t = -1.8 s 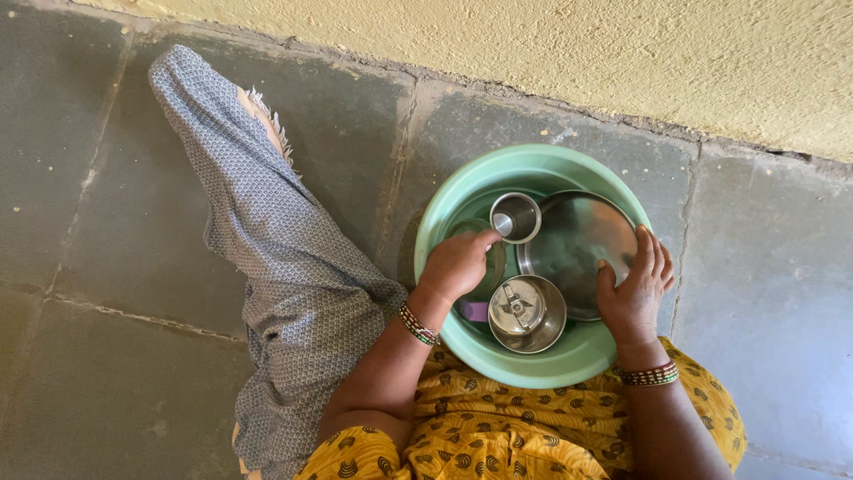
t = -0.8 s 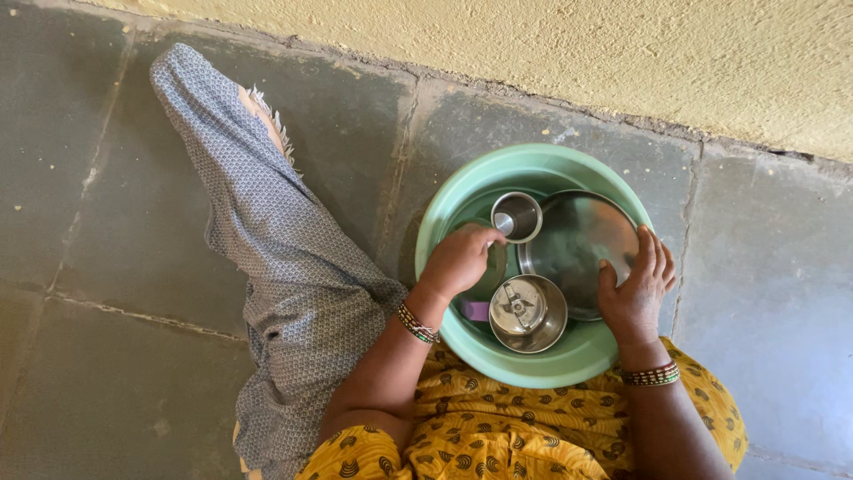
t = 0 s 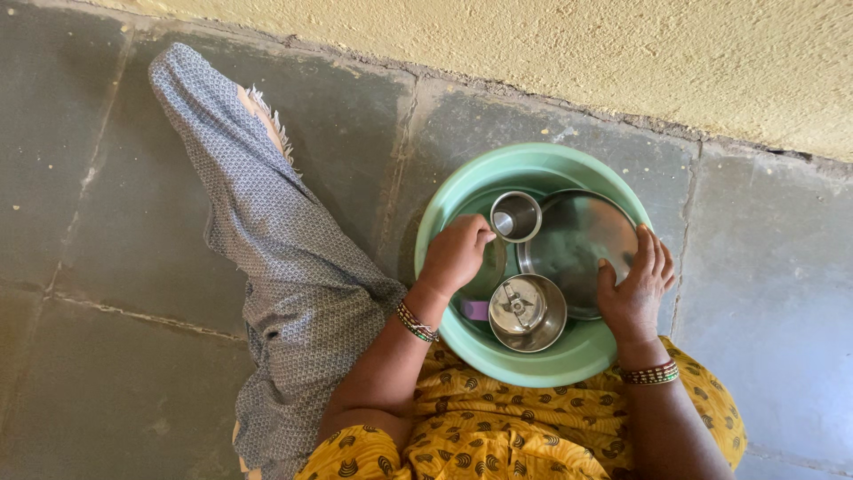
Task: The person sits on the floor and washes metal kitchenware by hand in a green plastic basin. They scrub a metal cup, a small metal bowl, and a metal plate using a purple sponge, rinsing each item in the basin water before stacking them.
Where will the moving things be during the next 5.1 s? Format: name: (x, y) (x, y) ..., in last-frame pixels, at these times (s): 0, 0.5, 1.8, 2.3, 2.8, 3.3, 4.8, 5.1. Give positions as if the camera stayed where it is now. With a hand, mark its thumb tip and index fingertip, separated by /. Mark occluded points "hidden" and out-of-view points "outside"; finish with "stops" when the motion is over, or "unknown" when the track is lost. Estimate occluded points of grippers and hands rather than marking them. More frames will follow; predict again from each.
left hand: (492, 232)/(482, 235) (481, 224)/(492, 215) (478, 247)/(499, 231) (481, 250)/(501, 237) (495, 226)/(479, 225) (483, 243)/(505, 226) (486, 245)/(499, 238) (487, 244)/(497, 241)

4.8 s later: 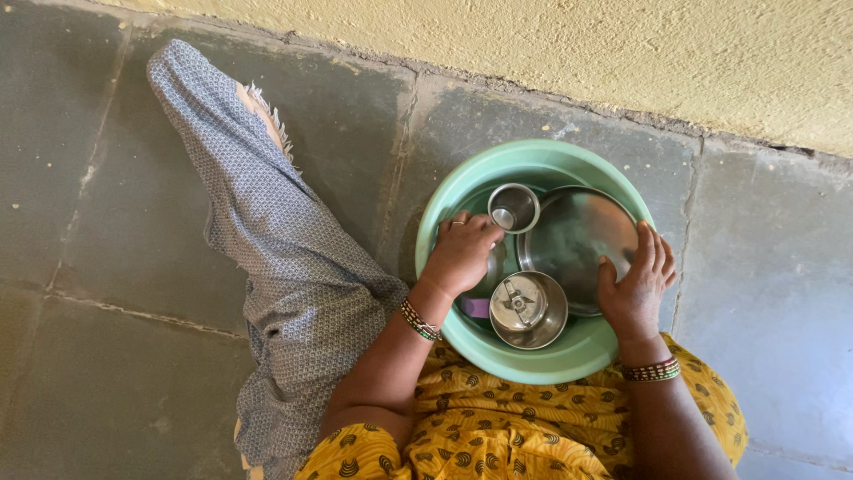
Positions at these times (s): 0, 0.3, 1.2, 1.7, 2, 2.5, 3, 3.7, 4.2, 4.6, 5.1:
round steel plate: (578, 248) (577, 247) (657, 227) (717, 246) (685, 241) (690, 257) stops
steel mixer jar with purple handle: (528, 309) (528, 309) (528, 309) (528, 309) (528, 309) (528, 309) (570, 312) (726, 228) (698, 213) stops
clear plastic dome lid: (486, 261) (486, 261) (486, 251) (487, 255) (487, 254) (492, 254) (490, 250) (482, 261) (506, 256) (540, 268) (747, 207)
left hand: (485, 246)/(498, 238) (486, 245)/(496, 242) (489, 226)/(482, 202) (492, 230)/(485, 206) (495, 228)/(487, 204) (500, 223)/(489, 196) (483, 250)/(505, 225) (519, 262)/(510, 248) (502, 256)/(512, 225) (506, 251)/(524, 222) (499, 222)/(505, 202)
right hand: (605, 263)/(645, 223) (604, 263)/(643, 223) (723, 261)/(754, 235) (737, 284)/(751, 277) (712, 270)/(708, 266) (560, 264)/(559, 239) (581, 281)/(582, 271) (716, 246)/(712, 241) (715, 237)/(747, 220) (584, 286)/(581, 264) (709, 228)/(719, 220)

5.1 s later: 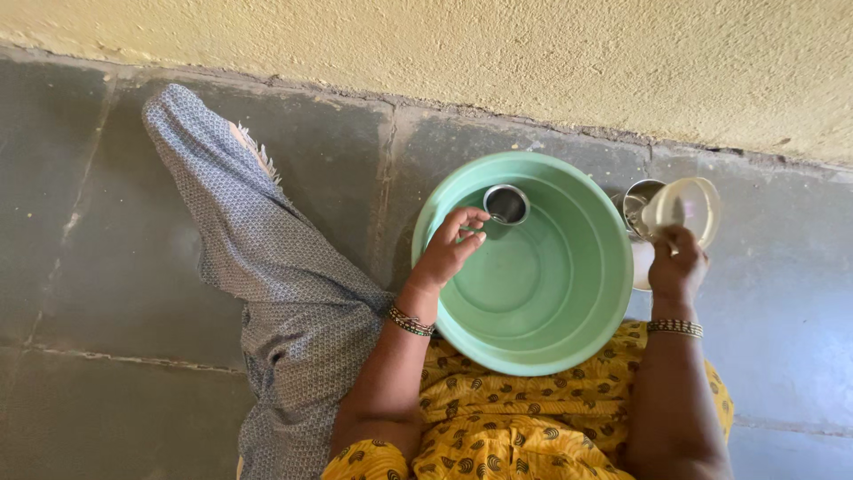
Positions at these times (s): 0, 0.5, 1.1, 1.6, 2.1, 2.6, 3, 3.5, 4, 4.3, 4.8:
steel tumbler cup: (505, 204) (505, 204) (688, 213) (665, 278) (655, 274) (655, 274) (655, 274) (655, 274) (655, 274) (655, 274) (651, 264)
round steel plate: (642, 257) (642, 257) (642, 257) (642, 257) (642, 257) (642, 257) (642, 257) (653, 271) (653, 265) stops
clear plastic dome lid: (684, 215) (658, 222) stops
green plastic basin: (522, 263) (522, 263) (522, 263) (522, 263) (523, 275) (537, 250) (445, 187) (456, 208) (516, 242) (517, 255) (518, 265)
left hand: (482, 238)/(485, 221) (482, 235)/(485, 220) (478, 233)/(481, 222) (472, 233)/(475, 224) (553, 389)/(545, 340) (503, 284)/(495, 274) (340, 225)/(341, 205) (393, 247)/(374, 222) (493, 319)/(495, 317) (497, 337)/(493, 334) (494, 350)/(498, 343)
right hand: (658, 235)/(664, 227) (520, 255)/(524, 219) (724, 233)/(710, 222) (685, 277)/(664, 286) (658, 277)/(688, 279) (644, 262)/(683, 259) (644, 251)/(672, 248) (647, 252)/(659, 249) (650, 250)/(657, 250) (635, 247)/(645, 245) (625, 244)/(633, 241)

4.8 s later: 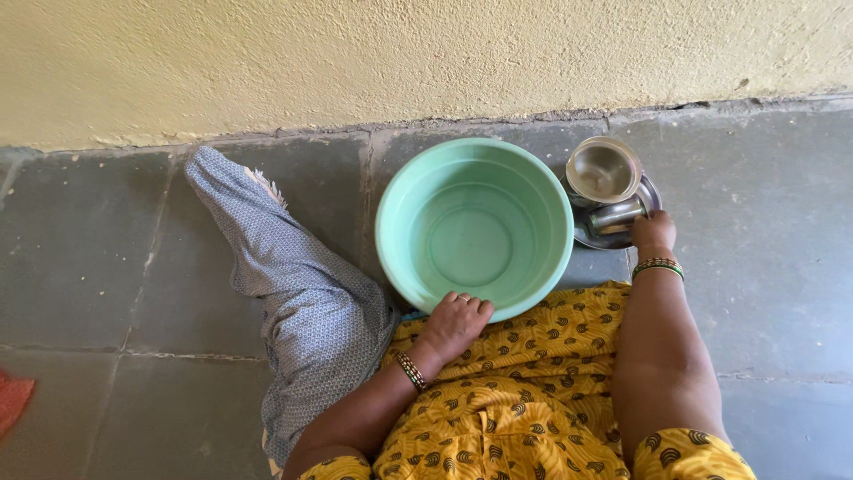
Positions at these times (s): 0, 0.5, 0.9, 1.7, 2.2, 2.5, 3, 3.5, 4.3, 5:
steel tumbler cup: (618, 213) (617, 217) (630, 220) (551, 244) (475, 269) (467, 255) (456, 267) stops
green plastic basin: (475, 231) (473, 227) (457, 226) stops
left hand: (478, 314)/(480, 308) (477, 308)/(479, 304) (492, 322)/(484, 280) (468, 232)/(479, 243) (456, 235)/(471, 228) (457, 248)/(459, 223) (439, 240)/(458, 229) (433, 242)/(462, 231) (433, 233)/(460, 223) (416, 247)/(462, 221)
right hand: (634, 213)/(647, 210) (628, 222)/(635, 218) (658, 211)/(654, 214) (476, 280)/(478, 228) (510, 249)/(485, 231) (508, 231)/(491, 231) (472, 292)/(451, 252) (455, 323)/(442, 286) (452, 324)/(442, 262) (486, 304)/(459, 244)

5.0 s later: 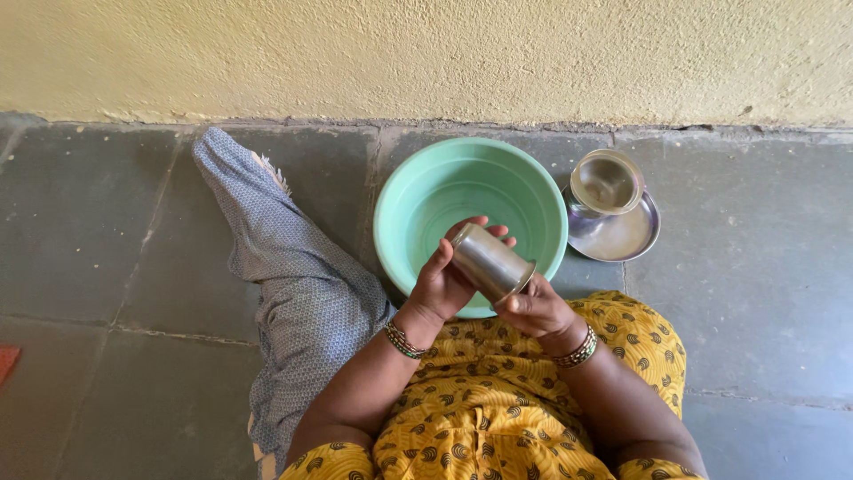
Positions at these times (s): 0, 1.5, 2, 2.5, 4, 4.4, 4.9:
steel tumbler cup: (490, 264) (503, 274) (495, 254) (458, 221) (427, 233) stops
clear plastic dome lid: (608, 181) (608, 181) (608, 181) (606, 182) (469, 225) (469, 228) (472, 242)
left hand: (436, 243)/(481, 222) (489, 264)/(496, 255) (471, 239)/(477, 247) (453, 220)/(454, 214) (459, 219)/(452, 199) (450, 230)/(454, 201) (476, 251)/(465, 237)
right hand: (502, 304)/(476, 245) (497, 291)/(491, 248) (524, 238)/(501, 246) (600, 212)/(611, 199) (483, 267)/(472, 252) (465, 284)/(454, 256) (503, 265)/(495, 250)

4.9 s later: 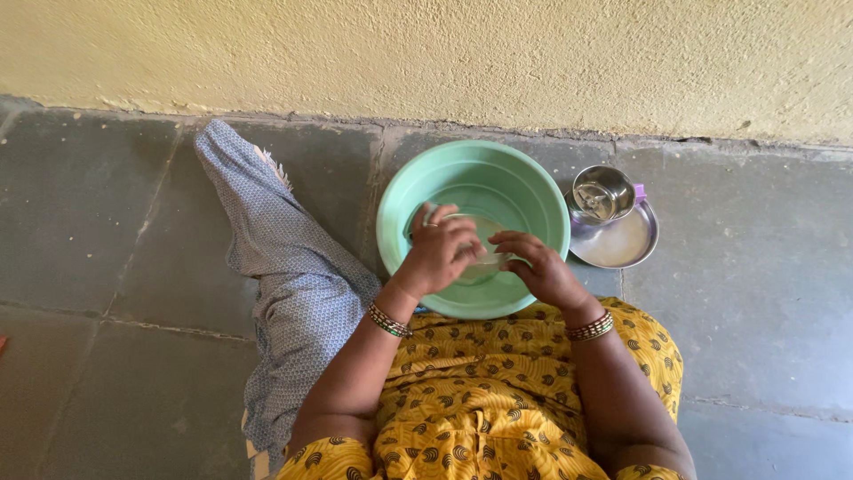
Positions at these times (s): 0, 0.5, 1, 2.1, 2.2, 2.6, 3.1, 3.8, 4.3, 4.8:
steel mixer jar with purple handle: (602, 195) (602, 195) (602, 195) (602, 195) (602, 195) (607, 196) (619, 211) (431, 267) (406, 231) (452, 249)
clear plastic dome lid: (477, 243) (496, 250) (498, 213) (474, 257) (473, 260) (472, 264) (472, 264) (472, 264) hidden hidden
left hand: (479, 252)/(468, 238) (484, 244)/(487, 255) (461, 222)/(466, 223) (458, 248)/(461, 247) (459, 251)/(461, 252) (463, 253)/(459, 250) (457, 249)/(456, 235) (441, 266)/(470, 227) (404, 217)/(444, 215) (423, 232)/(446, 224)
right hand: (505, 267)/(498, 252) (486, 263)/(514, 212) (562, 239)/(532, 200) (631, 204)/(607, 203) (649, 206)/(628, 204) (596, 226)/(603, 209) (614, 219)/(618, 218) (513, 276)/(506, 259) (442, 293)/(451, 259) (404, 321)/(414, 271)

